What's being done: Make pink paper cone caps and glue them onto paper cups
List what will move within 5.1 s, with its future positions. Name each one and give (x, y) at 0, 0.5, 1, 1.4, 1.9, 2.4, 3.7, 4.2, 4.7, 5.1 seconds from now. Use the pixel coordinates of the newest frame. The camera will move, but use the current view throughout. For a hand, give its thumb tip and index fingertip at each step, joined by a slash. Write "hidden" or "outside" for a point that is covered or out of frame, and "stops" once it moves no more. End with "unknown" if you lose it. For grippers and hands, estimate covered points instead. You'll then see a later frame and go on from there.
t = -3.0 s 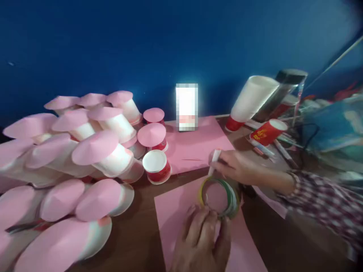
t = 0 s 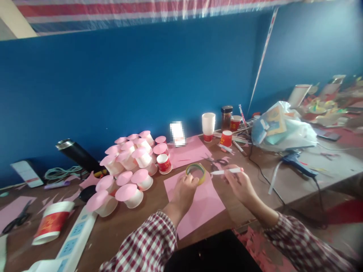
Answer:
yellow-green tape roll: (196, 173) (197, 173) (196, 174) (194, 173) (191, 176) (190, 178) hidden (191, 178) (189, 175) (193, 174)
white pen: (226, 172) (237, 174) (231, 171) (204, 155) (178, 159) (176, 165) (174, 177) (179, 167) (207, 176) (188, 202)
left hand: (190, 185)/(196, 183) (196, 182)/(197, 177) (197, 173)/(197, 167) (219, 203)/(210, 179) (216, 198)/(207, 178) (214, 195)/(206, 179) (214, 196)/(208, 182) (215, 197)/(206, 181) (181, 179)/(180, 177) (193, 180)/(199, 164)
right hand: (225, 170)/(223, 172) (235, 172)/(234, 173) (228, 171)/(228, 171) (202, 157)/(203, 158) (177, 161)/(182, 161) (174, 167)/(181, 167) (176, 179)/(178, 178) (176, 170)/(181, 171) (205, 180)/(202, 175) (191, 210)/(184, 200)

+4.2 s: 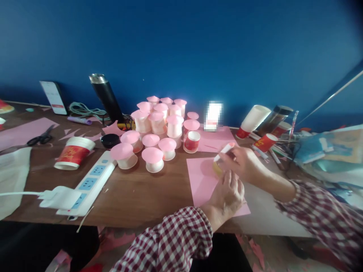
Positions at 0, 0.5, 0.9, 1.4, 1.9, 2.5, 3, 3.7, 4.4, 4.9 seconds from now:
yellow-green tape roll: (220, 168) (228, 165) (228, 165) (229, 167) (231, 167) (230, 167) stops
white pen: (224, 152) (260, 176) (221, 192) (217, 188) (214, 181) (216, 181) (224, 185) (245, 184) (250, 179) (258, 186)
left hand: (246, 198)/(239, 178) (218, 165)/(215, 162) (229, 172)/(236, 157) (220, 169)/(239, 161) (222, 167)/(236, 162) (222, 169)/(236, 162) stops
right hand: (221, 154)/(223, 157) (256, 179)/(251, 172) (224, 201)/(216, 188) (218, 192)/(213, 181) (217, 178)/(215, 176) (219, 179)/(214, 171) (226, 188)/(220, 179) (247, 185)/(239, 182) (252, 180)/(246, 177) (257, 188)/(252, 181)

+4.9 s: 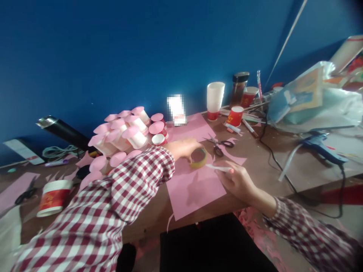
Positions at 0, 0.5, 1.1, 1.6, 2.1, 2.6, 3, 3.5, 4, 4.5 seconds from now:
yellow-green tape roll: (197, 157) (197, 158) (198, 157) (198, 157) (197, 158) (197, 157) (198, 157) (199, 157) (186, 138) (193, 152)
white pen: (220, 168) (194, 178) (194, 175) (198, 176) (209, 176) (226, 162) (227, 161) (225, 161) (224, 155) (217, 159)
left hand: (191, 163)/(204, 148) (189, 162)/(203, 150) (189, 161)/(204, 150) (188, 161)/(203, 150) (191, 163)/(204, 148) (190, 163)/(204, 148) (191, 165)/(204, 147) (192, 165)/(205, 147) (185, 150)/(184, 121) (194, 165)/(181, 131)
right hand: (219, 171)/(214, 166) (193, 179)/(187, 173) (192, 177)/(187, 169) (198, 178)/(192, 173) (209, 177)/(202, 173) (226, 165)/(221, 158) (230, 166)/(223, 157) (232, 167)/(224, 158) (223, 171)/(223, 154) (233, 171)/(220, 158)

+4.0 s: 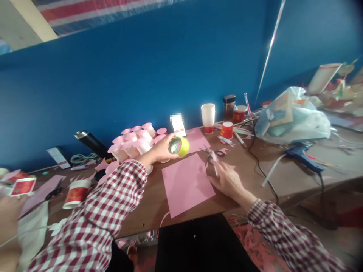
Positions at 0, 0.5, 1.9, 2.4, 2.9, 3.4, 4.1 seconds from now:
yellow-green tape roll: (179, 147) (183, 157) (234, 153) stops
white pen: (215, 162) (210, 166) (218, 172) (214, 172) (209, 155) (206, 145) (211, 148)
pink paper sheet: (188, 184) (188, 184) (188, 184) (189, 185) (186, 187) (185, 191) (184, 190)
left hand: (179, 156)/(179, 133) (185, 168)/(175, 141) (175, 176)/(174, 164) (176, 177)/(173, 165) (174, 178)/(173, 166) (172, 181)/(170, 168) (173, 182)/(167, 170)
right hand: (211, 175)/(212, 161) (221, 176)/(210, 165) (231, 159)/(242, 142) (213, 175)/(211, 164) (213, 157)/(212, 155) (210, 147)/(208, 146) (211, 157)/(214, 158)

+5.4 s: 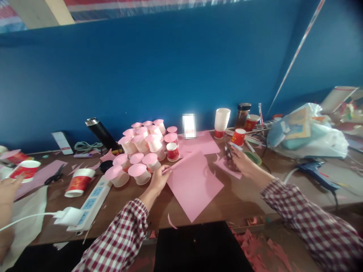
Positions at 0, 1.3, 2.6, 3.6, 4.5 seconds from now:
pink paper sheet: (194, 184) (202, 178) (196, 165) (189, 159) (190, 160)
black-handled scissors: (228, 153) (223, 153) (225, 151) (221, 151) (216, 157)
left hand: (173, 169)/(172, 168) (186, 159)/(183, 156) (182, 157)/(183, 158) (176, 154)/(175, 155) (176, 154)/(177, 155)
right hand: (230, 154)/(226, 151) (217, 153)/(215, 145) (218, 152)/(223, 146) (218, 151)/(217, 149) (214, 157)/(211, 159)

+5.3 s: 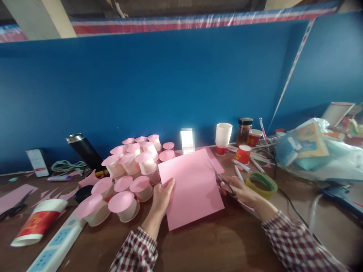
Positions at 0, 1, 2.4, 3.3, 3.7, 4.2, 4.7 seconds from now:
pink paper sheet: (191, 187) (193, 191) (192, 195) (191, 196) (190, 197) (199, 224) (203, 207)
black-handled scissors: (222, 182) (226, 183) (227, 182) (227, 182) (228, 181) (226, 176) (226, 172)
left hand: (175, 179)/(175, 180) (178, 180)/(179, 181) (179, 182)/(180, 184) (179, 184)/(180, 185) (179, 184)/(179, 186) (188, 197)/(188, 190) (171, 177)/(184, 181)
right hand: (222, 182)/(224, 193) (222, 181)/(224, 190) (222, 182)/(221, 184) (222, 183)/(222, 188) (222, 180)/(223, 185) (221, 181)/(217, 177) (219, 176)/(219, 172)

